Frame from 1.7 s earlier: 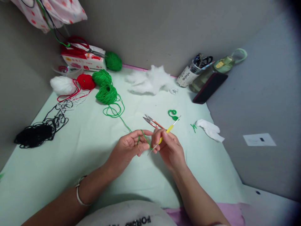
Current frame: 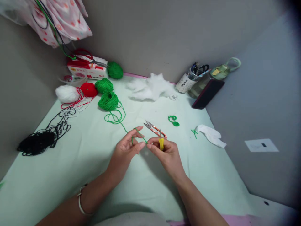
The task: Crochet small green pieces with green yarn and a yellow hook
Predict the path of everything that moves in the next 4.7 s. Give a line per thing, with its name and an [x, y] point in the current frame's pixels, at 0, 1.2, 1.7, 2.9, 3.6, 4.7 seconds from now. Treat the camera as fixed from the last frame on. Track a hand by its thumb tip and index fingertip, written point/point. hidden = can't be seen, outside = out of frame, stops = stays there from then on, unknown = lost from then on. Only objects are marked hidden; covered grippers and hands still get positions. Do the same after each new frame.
yellow crochet hook: [161, 143] [169, 136] [163, 138] [163, 140] [164, 140] [169, 142]
left hand: [144, 141]/[142, 129] [143, 140]/[141, 131] [147, 146]/[148, 136] [147, 147]/[148, 142] [148, 144]/[149, 139] [144, 141]/[143, 134]
right hand: [145, 145]/[148, 147] [154, 137]/[154, 142] [150, 142]/[150, 143] [147, 144]/[149, 146] [149, 141]/[150, 143] [167, 133]/[153, 143]

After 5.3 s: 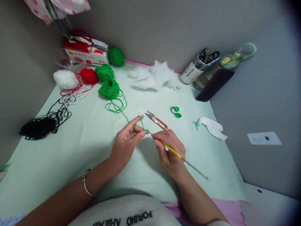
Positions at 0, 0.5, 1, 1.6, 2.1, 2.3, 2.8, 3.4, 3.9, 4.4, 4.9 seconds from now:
yellow crochet hook: [173, 151] [176, 141] [172, 129] [177, 137] [177, 137] [179, 137] [176, 144] [175, 145] [183, 135] [178, 134] [175, 146]
green yarn being crocheted: [147, 131] [150, 136] [151, 136] [149, 134] [151, 137] [151, 137] [153, 139] [150, 136] stops
left hand: [146, 131]/[143, 117] [150, 137]/[151, 122] [151, 138]/[154, 122] [148, 131]/[154, 123] [155, 142]/[154, 121] [155, 144]/[155, 122] [152, 135]/[152, 121] [152, 135]/[149, 119] [149, 134]/[153, 122] [150, 134]/[154, 125] [152, 136]/[151, 121]
right hand: [156, 140]/[150, 138] [160, 138]/[153, 138] [163, 128]/[156, 133] [161, 134]/[154, 134] [162, 134]/[155, 134] [163, 133]/[156, 133] [157, 139]/[150, 136] [156, 139]/[149, 134] [170, 132]/[163, 132] [164, 133]/[157, 131] [155, 139]/[149, 134]

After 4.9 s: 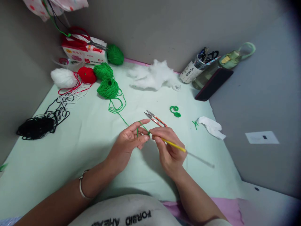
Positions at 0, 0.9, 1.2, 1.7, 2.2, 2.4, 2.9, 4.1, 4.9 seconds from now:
yellow crochet hook: [174, 145] [179, 132] [180, 135] [184, 137] [182, 135] [180, 136] [177, 133] [156, 161] [166, 130]
left hand: [151, 135]/[151, 121] [151, 134]/[153, 122] [147, 134]/[149, 121] [149, 133]/[152, 123] [148, 133]/[151, 123] [151, 135]/[151, 122] [151, 136]/[149, 119] [150, 135]/[149, 121] [148, 134]/[143, 131]
right hand: [155, 139]/[149, 133] [163, 131]/[157, 130] [164, 134]/[156, 134] [165, 135]/[158, 133] [169, 132]/[162, 130] [163, 133]/[156, 131] [162, 132]/[155, 131] [152, 144]/[143, 140] [153, 130]/[146, 132]

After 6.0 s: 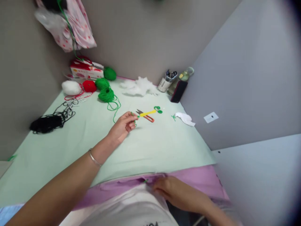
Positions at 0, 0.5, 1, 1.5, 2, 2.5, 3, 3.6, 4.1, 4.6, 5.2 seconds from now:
yellow crochet hook: [148, 113] [153, 114] [150, 113] [150, 117] [151, 117] [152, 117] [151, 118] [151, 117] [152, 117] [154, 119] [177, 132]
green yarn being crocheted: [138, 117] [142, 118] [140, 116] [141, 121] [142, 120] [142, 120] [142, 120] [142, 120] [142, 120] [143, 121] [160, 131]
left hand: [140, 118]/[135, 117] [142, 118]/[139, 118] [142, 117]/[137, 118] [142, 120]/[138, 120] [142, 120]/[138, 121] [143, 121]/[139, 120] [143, 121]/[139, 120] [142, 121]/[138, 119] [143, 119]/[139, 119] [144, 119]/[141, 121] [158, 128]/[155, 128]
right hand: [155, 186]/[157, 196] [141, 117]/[144, 123] [139, 120]/[142, 125] [140, 122]/[141, 126] [139, 122]/[141, 126] [140, 122]/[141, 126] [139, 123]/[141, 128] [137, 125]/[138, 128] [138, 125]/[139, 129] [139, 126]/[141, 131] [167, 129]/[162, 125]

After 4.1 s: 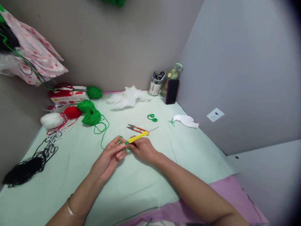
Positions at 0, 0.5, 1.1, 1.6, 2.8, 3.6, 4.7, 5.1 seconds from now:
yellow crochet hook: [139, 137] [140, 140] [163, 167] [165, 175] [161, 171] [160, 162] [156, 169] [156, 178]
green yarn being crocheted: [127, 144] [127, 146] [140, 166] [141, 167] [138, 169] [136, 166] [132, 166] [132, 164]
left hand: [127, 144]/[123, 143] [128, 145]/[126, 146] [139, 161]/[137, 160] [146, 170]/[144, 155] [137, 166]/[134, 149] [135, 166]/[136, 152] [132, 165]/[133, 152] [130, 163]/[133, 151]
right hand: [129, 145]/[131, 150] [130, 147]/[133, 153] [150, 163]/[139, 161] [147, 173]/[143, 172] [143, 170]/[135, 169] [146, 162]/[139, 165] [141, 165]/[134, 169] [143, 168]/[132, 168]

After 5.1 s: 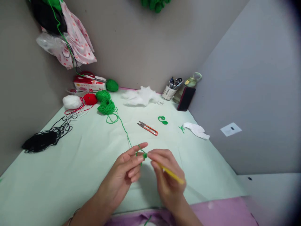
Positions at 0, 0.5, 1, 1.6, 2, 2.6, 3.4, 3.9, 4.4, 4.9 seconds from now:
yellow crochet hook: [171, 173] [178, 157] [177, 161] [173, 161] [181, 159] [182, 160] [184, 168] [178, 159] [157, 192] [160, 191]
left hand: [144, 154]/[146, 144] [145, 157]/[146, 144] [146, 157]/[146, 144] [145, 155]/[145, 143] [145, 155]/[145, 147] [146, 155]/[144, 157] [147, 157]/[147, 152] [150, 157]/[141, 138] [148, 158]/[142, 139] [150, 159]/[147, 144]
right hand: [156, 162]/[148, 158] [163, 157]/[154, 160] [160, 158]/[152, 159] [159, 157]/[152, 159] [166, 155]/[158, 157] [167, 156]/[158, 158] [165, 162]/[156, 162] [164, 156]/[156, 158] [151, 170]/[142, 163] [151, 167]/[145, 160]

